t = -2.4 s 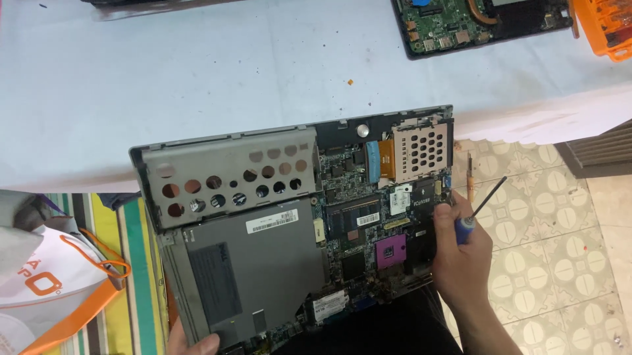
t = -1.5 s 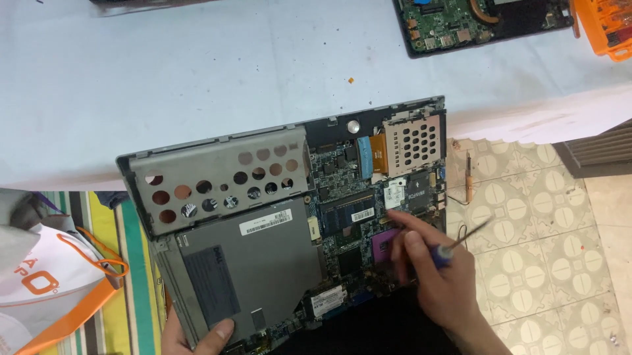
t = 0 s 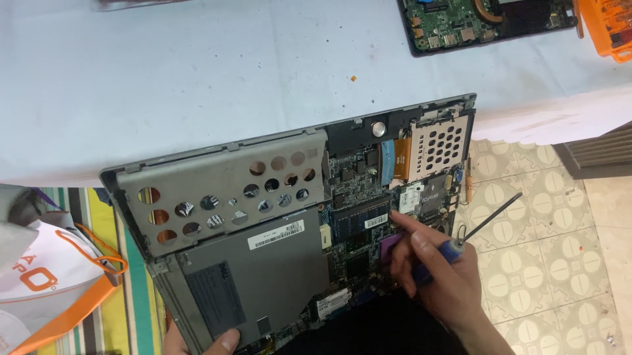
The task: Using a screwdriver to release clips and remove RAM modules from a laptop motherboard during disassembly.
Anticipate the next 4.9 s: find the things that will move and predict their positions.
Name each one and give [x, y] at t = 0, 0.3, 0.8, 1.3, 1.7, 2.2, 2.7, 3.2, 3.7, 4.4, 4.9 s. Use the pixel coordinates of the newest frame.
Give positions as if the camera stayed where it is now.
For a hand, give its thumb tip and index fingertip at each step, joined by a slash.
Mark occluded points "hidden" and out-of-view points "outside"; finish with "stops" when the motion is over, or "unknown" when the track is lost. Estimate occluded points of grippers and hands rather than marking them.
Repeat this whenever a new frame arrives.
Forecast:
laptop base with exposed motherboard: [310, 238] [310, 239] [306, 235] [299, 230] [298, 227] stops
blue-handled screwdriver: [455, 247] [456, 246] [449, 246] [423, 227] [422, 254] [412, 266] [408, 287] [402, 277] [396, 274] [394, 272] [392, 270]
left hand: [237, 330]/[214, 293] [238, 325]/[214, 289] [217, 301]/[204, 294] [233, 316]/[208, 285] [231, 315]/[203, 281] [229, 314]/[203, 282] [229, 313]/[205, 280] [232, 316]/[206, 282] [233, 316]/[206, 282] [234, 315]/[200, 280] [231, 312]/[198, 278]
right hand: [416, 237]/[394, 212] [418, 236]/[395, 211] [416, 233]/[394, 206] [419, 251]/[408, 215] [403, 274]/[406, 245] [409, 272]/[400, 244] [419, 246]/[391, 234] [394, 242]/[387, 240] [389, 241]/[380, 252] stops

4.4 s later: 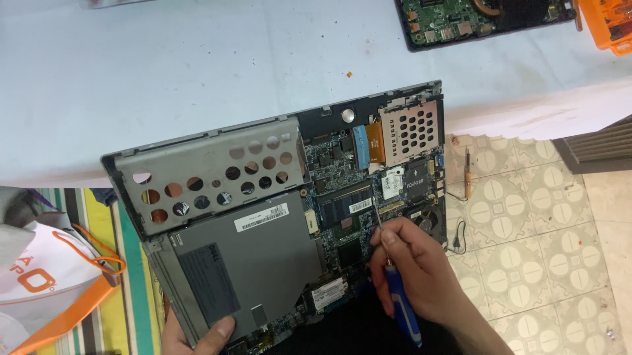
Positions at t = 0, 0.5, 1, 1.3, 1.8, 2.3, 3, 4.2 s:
laptop base with exposed motherboard: [296, 224] [295, 222] [295, 223] [295, 223] [302, 211] [258, 183] [229, 193] [236, 167]
blue-handled screwdriver: [391, 269] [389, 267] [416, 251] [420, 253] [442, 266] [422, 280] [397, 266] [402, 239]
left hand: [231, 314]/[197, 279] [227, 311]/[195, 276] [230, 314]/[196, 279] [230, 310]/[200, 277] [196, 287]/[176, 268] [191, 271]/[167, 259] [31, 343]/[118, 272] [119, 297]/[178, 266]
right hand: [384, 234]/[375, 247] [384, 235]/[375, 247] [419, 226]/[408, 232] [422, 219]/[407, 221] [449, 256]/[440, 263] [428, 269]/[423, 281] [396, 254]/[386, 261] [404, 226]/[392, 222]

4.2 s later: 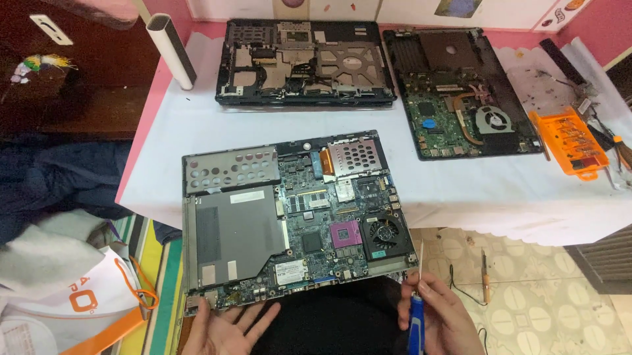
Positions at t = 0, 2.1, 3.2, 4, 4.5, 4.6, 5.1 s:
laptop base with exposed motherboard: [293, 217] [315, 173] [312, 173] [303, 176] stops
blue-handled screwdriver: [417, 297] [341, 184] [389, 176] [352, 217] [363, 99] [366, 87] [359, 96]
left hand: [201, 293]/[241, 282] [338, 127]/[342, 114] [355, 188]/[359, 180] [331, 234]/[330, 222] [327, 84]/[332, 100] [332, 81]/[331, 92] [338, 89]/[333, 98]
right hand: [419, 285]/[408, 282] [343, 182]/[334, 167] [396, 181]/[386, 171] [358, 224]/[350, 211] [370, 110]/[367, 97] [369, 97]/[366, 85] [362, 103]/[362, 92]

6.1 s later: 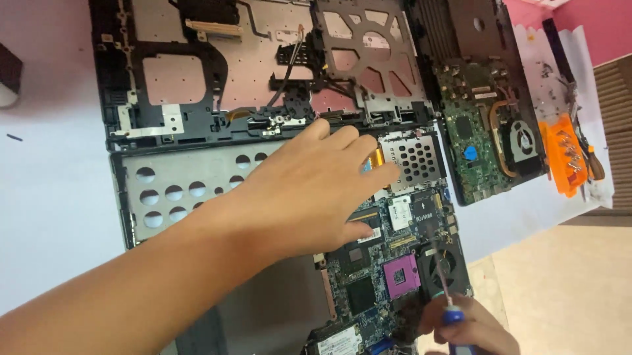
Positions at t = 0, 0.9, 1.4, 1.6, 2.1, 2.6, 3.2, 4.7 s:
blue-handled screwdriver: [452, 314] [427, 322] [408, 322] [402, 319] [404, 314] [422, 314] [437, 346] [405, 312]
right hand: [437, 353]/[438, 341] [406, 336]/[399, 314] [392, 339]/[384, 319] [387, 326]/[378, 314] [393, 327]/[379, 306] [402, 327]/[402, 321] outside/[415, 322] [392, 340]/[394, 272]

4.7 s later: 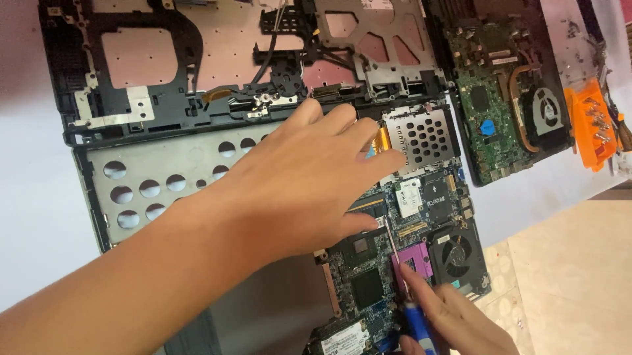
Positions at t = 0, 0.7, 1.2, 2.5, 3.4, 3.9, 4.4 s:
blue-handled screwdriver: [411, 305] [411, 303] [404, 305] [392, 303] [389, 306] [395, 302] [400, 299]
left hand: [371, 225]/[390, 168] [371, 226]/[389, 169] [371, 224]/[389, 168] [364, 225]/[381, 166] [365, 224]/[386, 165] [370, 236]/[377, 206] [383, 241]/[384, 200]
right hand: [396, 335]/[399, 262] [402, 330]/[404, 257] [398, 329]/[400, 262] [387, 314]/[389, 252] [383, 319]/[387, 260] [377, 300]/[387, 245] [376, 296]/[392, 265]

